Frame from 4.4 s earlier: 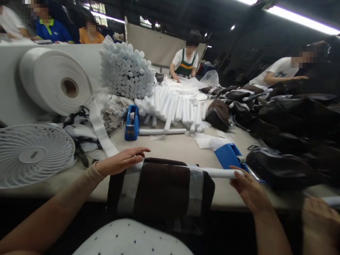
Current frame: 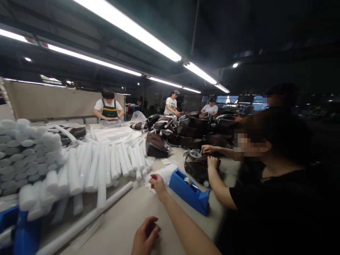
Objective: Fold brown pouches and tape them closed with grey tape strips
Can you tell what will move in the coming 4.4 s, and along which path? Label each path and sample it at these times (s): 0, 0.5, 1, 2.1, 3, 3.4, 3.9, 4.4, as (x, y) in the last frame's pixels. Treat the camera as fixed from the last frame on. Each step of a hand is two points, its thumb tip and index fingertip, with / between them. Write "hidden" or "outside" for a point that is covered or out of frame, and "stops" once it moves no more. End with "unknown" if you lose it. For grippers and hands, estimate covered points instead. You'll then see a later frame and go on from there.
brown pouch with coiled strap: (157, 145) (158, 146) (162, 129) outside outside outside outside outside
right hand: (151, 177)/(153, 176) (161, 145)/(159, 147) (176, 131)/(174, 130) outside/(159, 212) outside outside outside outside/(115, 246)

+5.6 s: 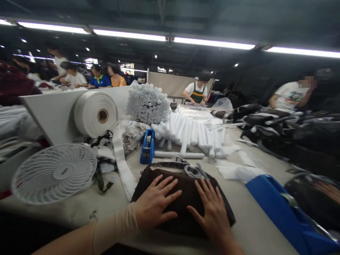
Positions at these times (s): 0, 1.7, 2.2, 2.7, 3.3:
brown pouch with coiled strap: (182, 198) (190, 187) (179, 190) (177, 191) (180, 195)
translucent grey tape strip: hidden (127, 118) (176, 156) (257, 217) (214, 233)
left hand: (179, 213)/(184, 189) (193, 193)/(198, 180) (196, 211)/(206, 192) (194, 214)/(206, 196) (199, 175)/(199, 171)
right hand: (189, 201)/(197, 179) (133, 111)/(128, 112) unknown

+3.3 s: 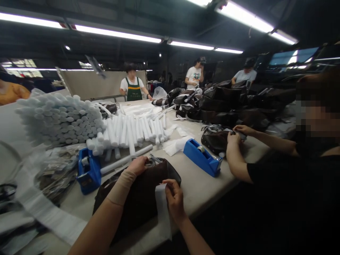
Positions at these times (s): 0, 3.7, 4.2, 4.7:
brown pouch with coiled strap: (138, 195) (141, 196) (145, 210) (143, 203)
translucent grey tape strip: (163, 207) (142, 154) (142, 159) (135, 157)
left hand: (148, 167)/(148, 163) (142, 147)/(145, 145) (131, 140)/(140, 140) (121, 137)/(130, 137)

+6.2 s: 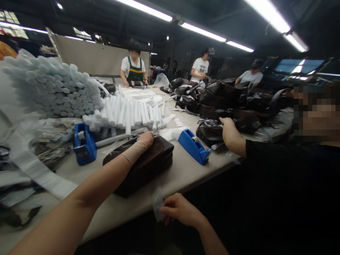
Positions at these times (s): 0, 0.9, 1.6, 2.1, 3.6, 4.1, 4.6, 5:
brown pouch with coiled strap: (141, 163) (139, 169) (140, 170) (137, 167) (135, 163) (133, 164) (131, 165) (130, 164)
translucent grey tape strip: (158, 202) (163, 148) (161, 150) (169, 197) (156, 150) (156, 151) (151, 149) (148, 153)
left hand: (156, 133)/(155, 134) (162, 145)/(162, 145) (158, 150)/(161, 149) (157, 150)/(160, 149) (138, 194)/(144, 171) (152, 175)/(159, 163) (152, 173)/(154, 162) (152, 173)/(154, 161)
right hand: (161, 201)/(165, 208) (161, 170)/(151, 167) (153, 205)/(143, 205) (165, 194)/(158, 190) (169, 167)/(158, 168) (168, 160)/(162, 152) (156, 154)/(153, 155) (154, 162)/(151, 163)

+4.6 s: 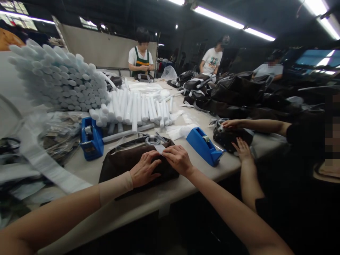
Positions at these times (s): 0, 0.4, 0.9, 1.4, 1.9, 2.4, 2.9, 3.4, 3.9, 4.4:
translucent grey tape strip: (160, 149) (157, 152) (159, 156) (160, 165) (161, 166) (161, 163) stops
left hand: (160, 174)/(162, 162) (160, 175)/(162, 161) (160, 174)/(163, 164) (159, 174)/(165, 161) (156, 163)/(163, 157) (157, 173)/(167, 166) (156, 174)/(167, 168) stops
right hand: (165, 155)/(162, 155) (163, 163)/(160, 164) (172, 209)/(166, 207) (163, 161)/(165, 162) (161, 158)/(163, 160) (162, 160)/(165, 159) (163, 146)/(161, 145) (157, 155)/(169, 161) (160, 157)/(163, 157) (160, 154)/(164, 155)

